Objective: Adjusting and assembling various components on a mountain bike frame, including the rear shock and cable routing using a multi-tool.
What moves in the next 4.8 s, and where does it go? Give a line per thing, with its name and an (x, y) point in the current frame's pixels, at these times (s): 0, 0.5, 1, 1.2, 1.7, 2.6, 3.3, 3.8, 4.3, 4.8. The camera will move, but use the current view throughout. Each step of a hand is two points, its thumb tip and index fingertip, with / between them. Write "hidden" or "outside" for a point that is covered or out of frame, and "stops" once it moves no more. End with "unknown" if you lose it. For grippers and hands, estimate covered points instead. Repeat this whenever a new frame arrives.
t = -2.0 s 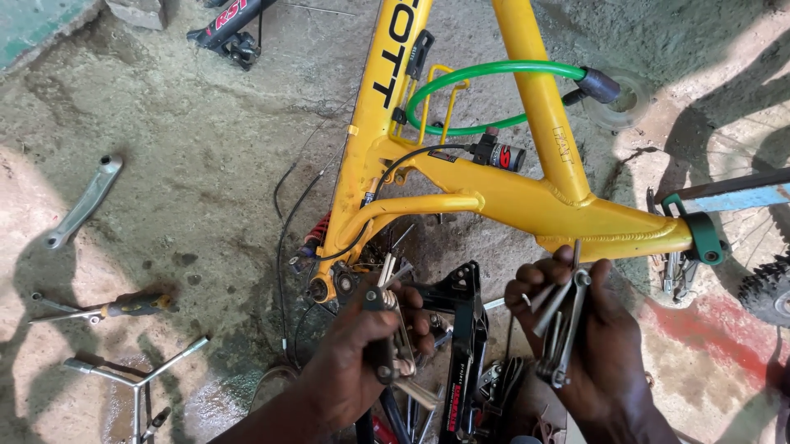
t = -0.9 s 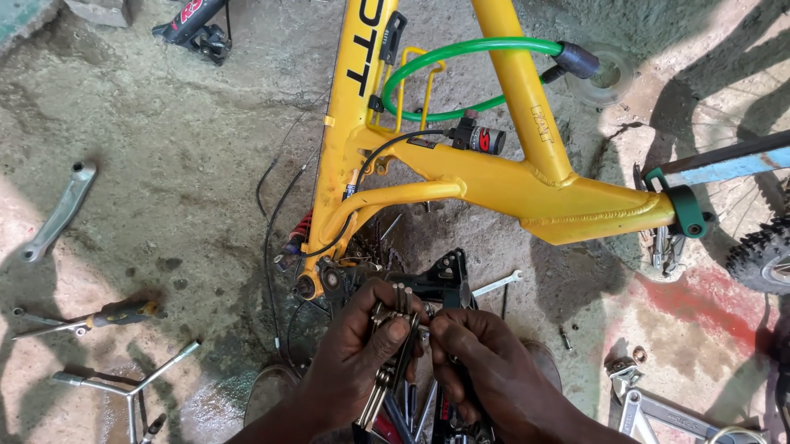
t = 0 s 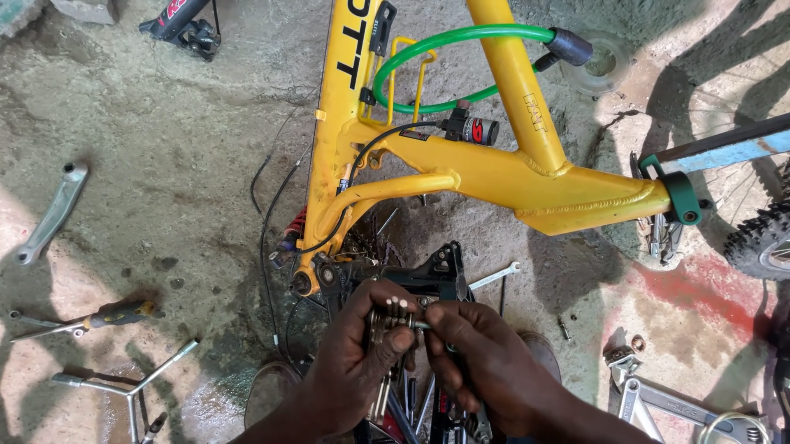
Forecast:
black folding hex key multi-tool: (386, 352) (394, 350) (373, 332) (353, 325) (387, 345) (375, 346) (385, 357) (392, 357) (369, 326) (376, 318)
green and silver folding multi-tool: (447, 352) (471, 354) (452, 322) (450, 328) (456, 329) (462, 334) (438, 312) (480, 315) (558, 295) (551, 298)
left hand: (409, 332)/(412, 321) (448, 354)/(443, 341) (435, 342)/(414, 356) (410, 329)/(400, 329) (373, 310)/(388, 301) (395, 328)/(400, 324) (403, 309)/(408, 321) (417, 321)/(417, 319) (381, 290)/(389, 297) (413, 309)/(420, 310)
right hand: (429, 308)/(438, 351) (517, 260)/(499, 326) (431, 320)/(421, 307) (418, 338)/(419, 329) (425, 321)/(439, 355) (423, 312)/(437, 355) (416, 335)/(454, 338) (423, 338)/(431, 304) (527, 294)/(541, 273) (415, 319)/(409, 288)

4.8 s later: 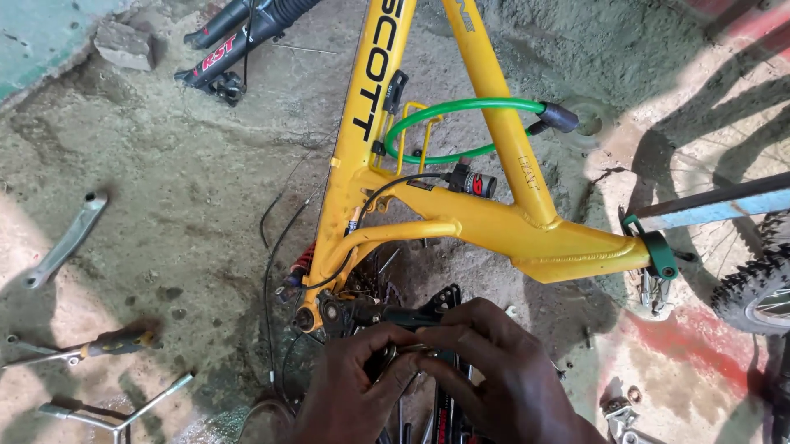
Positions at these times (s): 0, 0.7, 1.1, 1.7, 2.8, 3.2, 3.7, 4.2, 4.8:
black folding hex key multi-tool: (385, 360) (398, 371) (409, 366) (407, 363) (390, 363) (391, 374) (392, 362) (403, 365) (403, 350)
left hand: (419, 353)/(426, 353) (404, 340)/(411, 341) (416, 348)/(414, 357) (400, 330)/(406, 344) (384, 336)/(392, 341) (400, 338)/(405, 349) (387, 331)/(395, 337) (399, 329)/(398, 358) (385, 318)/(403, 333)
right hand: (423, 363)/(418, 333) (405, 393)/(407, 367) (426, 349)/(425, 345) (423, 346)/(434, 363) (402, 374)/(409, 327) (421, 356)/(420, 343) (395, 380)/(407, 333) (423, 354)/(416, 355) (395, 395)/(426, 314)

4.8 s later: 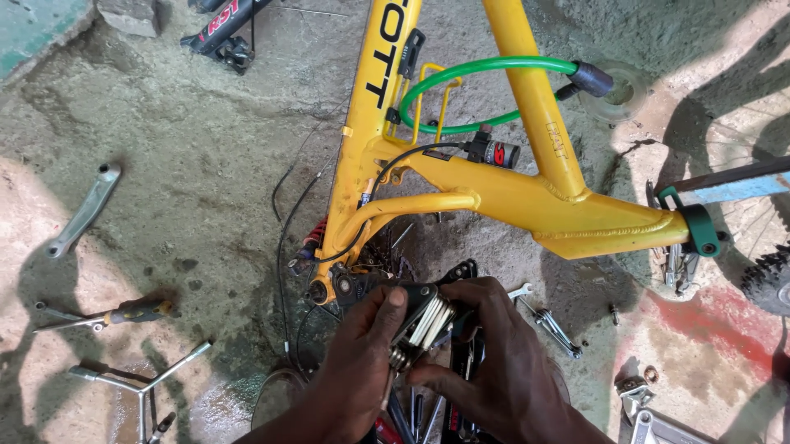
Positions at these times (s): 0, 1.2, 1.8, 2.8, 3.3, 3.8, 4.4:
black folding hex key multi-tool: (420, 328) (422, 338) (416, 333) (410, 363) (425, 359) (393, 190) (426, 157)
left hand: (401, 295)/(419, 310) (427, 312)/(431, 315) (416, 307)/(422, 308) (426, 312)/(426, 318) (423, 330)/(435, 321) (417, 191)/(411, 183) (458, 147)/(452, 155)
right hand: (411, 374)/(444, 291) (441, 325)/(450, 320) (411, 359)/(429, 333) (439, 335)/(446, 339) (445, 326)/(451, 334) (486, 295)/(481, 297) (518, 278)/(511, 278)

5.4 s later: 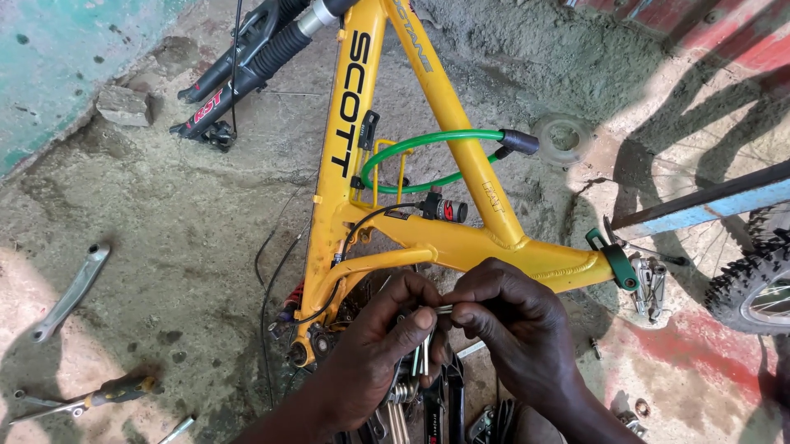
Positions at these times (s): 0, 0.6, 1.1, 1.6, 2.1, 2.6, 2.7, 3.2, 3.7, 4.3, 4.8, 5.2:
black folding hex key multi-tool: (413, 360) (412, 364) (414, 367) (413, 372) (409, 348) (404, 343) (402, 341) (407, 361) (397, 348) (383, 313) (394, 339) (399, 342)
left hand: (431, 315)/(435, 315) (426, 311)/(432, 320) (428, 323)/(435, 336) (428, 325)/(427, 338) (421, 325)/(419, 317) (419, 321)/(420, 326) (417, 319)/(418, 326) (422, 307)/(421, 316) (404, 302)/(405, 315) (379, 269)/(383, 280) (399, 294)/(410, 292) (409, 316)/(407, 303)
right hand: (459, 310)/(452, 306) (444, 316)/(448, 316) (442, 317)/(454, 314) (450, 323)/(453, 333) (448, 331)/(439, 323) (446, 332)/(453, 321) (446, 329)/(449, 317) (426, 329)/(434, 333) (397, 341)/(406, 342) (393, 379)/(397, 351) (411, 341)/(438, 326) (402, 342)/(408, 331)

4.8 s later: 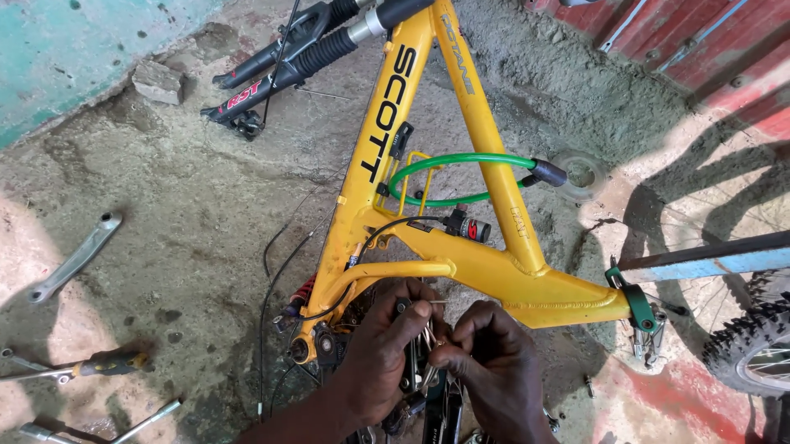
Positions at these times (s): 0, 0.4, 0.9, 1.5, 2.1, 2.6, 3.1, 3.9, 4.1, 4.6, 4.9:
black folding hex key multi-tool: (416, 352) (420, 355) (392, 286) (430, 236) hidden hidden hidden hidden hidden hidden hidden
left hand: (427, 308)/(435, 308) (432, 331)/(432, 318) (397, 232)/(403, 256) (442, 236)/(440, 228) (439, 241)/(439, 228) (447, 236)/(433, 236) (415, 260)/(431, 242) (435, 218)/(439, 231) (437, 232)/(440, 236) (434, 232)/(443, 233) (446, 238)/(456, 229)
right hand: (431, 356)/(459, 345) (424, 355)/(431, 345) (470, 344)/(455, 350) (471, 347)/(455, 353) (470, 345)/(455, 353) (464, 346)/(451, 356) (471, 345)/(457, 355) (613, 273)/(599, 270) (615, 273)/(600, 274) (623, 271)/(605, 273) (624, 270)/(606, 275)

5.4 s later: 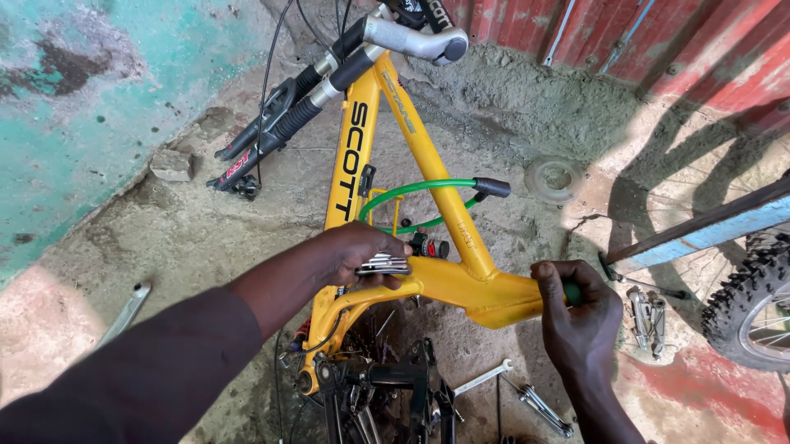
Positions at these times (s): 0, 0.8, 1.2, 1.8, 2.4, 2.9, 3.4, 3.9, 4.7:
left hand: (410, 251)/(407, 257) (388, 261)/(414, 241) (398, 267)/(392, 273) (420, 253)/(406, 221) (391, 245)/(388, 249) (401, 263)/(397, 256) (410, 269)/(394, 261) (384, 257)/(391, 270) (412, 246)/(404, 266)
right hand: (544, 265)/(536, 271) (547, 271)/(541, 276) (545, 270)/(541, 278) (545, 271)/(540, 277) (546, 267)/(547, 291) (550, 267)/(544, 291) (545, 268)/(546, 296) (549, 265)/(543, 287) (552, 263)/(548, 303)

